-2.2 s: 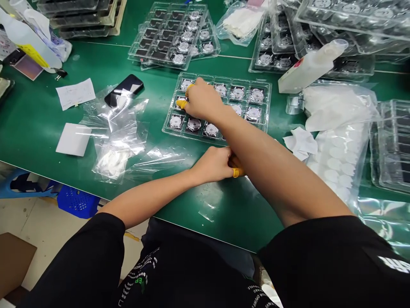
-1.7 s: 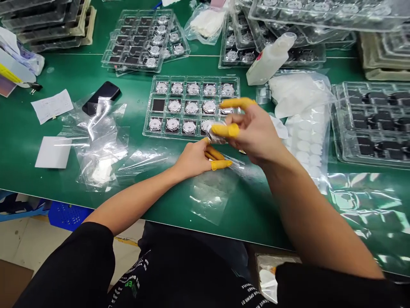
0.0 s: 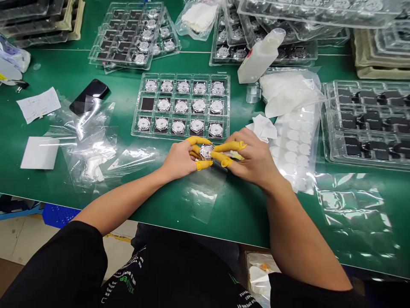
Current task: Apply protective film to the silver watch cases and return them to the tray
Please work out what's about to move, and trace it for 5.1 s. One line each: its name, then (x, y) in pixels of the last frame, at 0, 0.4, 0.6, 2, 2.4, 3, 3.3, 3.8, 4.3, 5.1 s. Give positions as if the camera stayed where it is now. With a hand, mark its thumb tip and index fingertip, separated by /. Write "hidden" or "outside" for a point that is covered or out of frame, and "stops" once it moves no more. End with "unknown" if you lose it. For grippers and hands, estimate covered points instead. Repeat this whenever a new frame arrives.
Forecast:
small white wiping cloth: (229, 148) (226, 150) hidden hidden (241, 138) stops
clear sheet with round film stickers: (220, 170) (220, 170) (220, 170) (220, 170) (220, 173) (214, 173) (212, 176) (209, 179) (207, 180) (211, 177)
right hand: (212, 154)/(210, 154) (212, 151)/(210, 150) (209, 154)/(208, 154) (227, 154)/(228, 157) (237, 155)/(237, 155) (229, 156)/(226, 157) (235, 154)/(237, 154) (206, 152)/(211, 152) (207, 150)/(212, 152) (256, 121)/(251, 136)

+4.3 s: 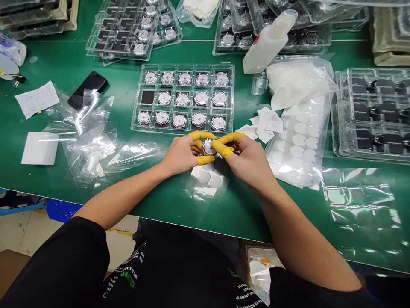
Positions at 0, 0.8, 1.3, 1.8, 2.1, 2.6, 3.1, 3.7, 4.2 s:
right hand: (209, 144)/(214, 147) (262, 113)/(256, 129) (204, 156)/(211, 145) (223, 134)/(217, 147) (212, 149)/(212, 143) (215, 152)/(213, 146) (216, 150)/(215, 146) (215, 145)/(216, 148) (211, 153)/(223, 136)

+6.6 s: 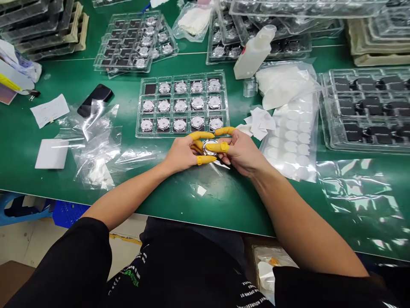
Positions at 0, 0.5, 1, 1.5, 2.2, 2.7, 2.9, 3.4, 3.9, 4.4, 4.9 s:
small white wiping cloth: (244, 130) (245, 129) (228, 146) (227, 148) (227, 149) (229, 133) stops
right hand: (205, 150)/(216, 133) (241, 125)/(242, 122) (211, 144)/(211, 146) (211, 145)/(214, 145) (208, 148)/(211, 147) (222, 150)/(220, 147) (223, 148)/(220, 148) (239, 131)/(238, 131) (215, 146)/(216, 149) (215, 145)/(215, 149) (245, 124)/(238, 128)

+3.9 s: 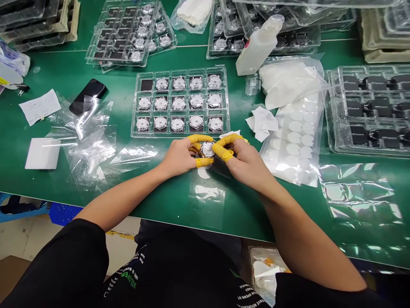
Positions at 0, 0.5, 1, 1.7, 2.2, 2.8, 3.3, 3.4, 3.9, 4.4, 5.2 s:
small yellow card: (239, 147) (239, 147) (239, 147) (239, 147) (253, 143) (265, 141) (242, 143) (237, 142) (223, 152) (223, 150) (221, 159)
right hand: (214, 148)/(215, 151) (214, 147)/(214, 151) (246, 126)/(239, 129) (200, 155)/(210, 150) (225, 126)/(228, 146) (264, 152)/(274, 148) (223, 152)/(228, 140) (227, 147)/(230, 137) (220, 154)/(219, 155) (222, 153)/(218, 151) (233, 154)/(220, 156)

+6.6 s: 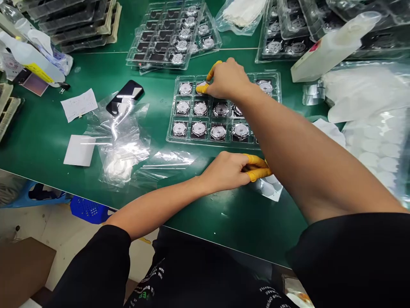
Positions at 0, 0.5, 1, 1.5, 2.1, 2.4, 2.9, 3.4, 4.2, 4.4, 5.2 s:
silver watch case: (202, 88) (225, 78) (277, 164) (270, 159) (268, 162) (268, 163) (261, 163) (270, 160) (277, 164) (274, 162) (265, 156)
small white wiping cloth: (320, 155) (320, 155) (320, 155) (300, 156) (294, 166) (294, 162) (284, 164) (308, 143) (318, 142) stops
clear sheet with round film stickers: (266, 186) (266, 186) (266, 186) (266, 186) (266, 186) (266, 186) (266, 186) (266, 186) (266, 186) (266, 186) (271, 173)
left hand: (269, 174)/(270, 171) (277, 177)/(269, 168) (270, 181)/(264, 154) (266, 176)/(260, 152) (263, 177)/(262, 153) (263, 178)/(262, 154) (263, 178)/(261, 154) (267, 175)/(262, 150) (270, 179)/(266, 151) (267, 177)/(265, 151) (262, 173)/(257, 146)
right hand: (198, 90)/(218, 84) (220, 88)/(230, 76) (258, 161)/(261, 144) (308, 153)/(303, 152) (274, 163)/(271, 162) (271, 160)/(271, 163) (271, 162)/(267, 163) (297, 146)/(294, 139) (288, 167)/(284, 164) (284, 167)/(280, 156) (320, 166)/(315, 165)

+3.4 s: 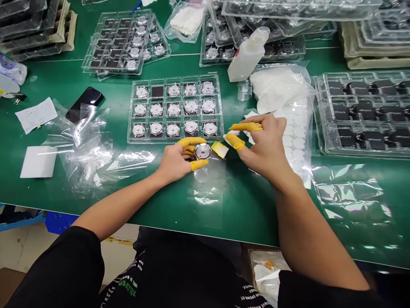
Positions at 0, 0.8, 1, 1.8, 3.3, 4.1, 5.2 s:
clear sheet with round film stickers: (206, 173) (206, 173) (206, 173) (207, 162) hidden hidden hidden
right hand: (228, 138)/(227, 132) (218, 156)/(220, 153) (219, 156)/(217, 147) (231, 152)/(231, 151) (206, 151)/(210, 148) (197, 159)/(205, 157) (205, 156)/(207, 150)

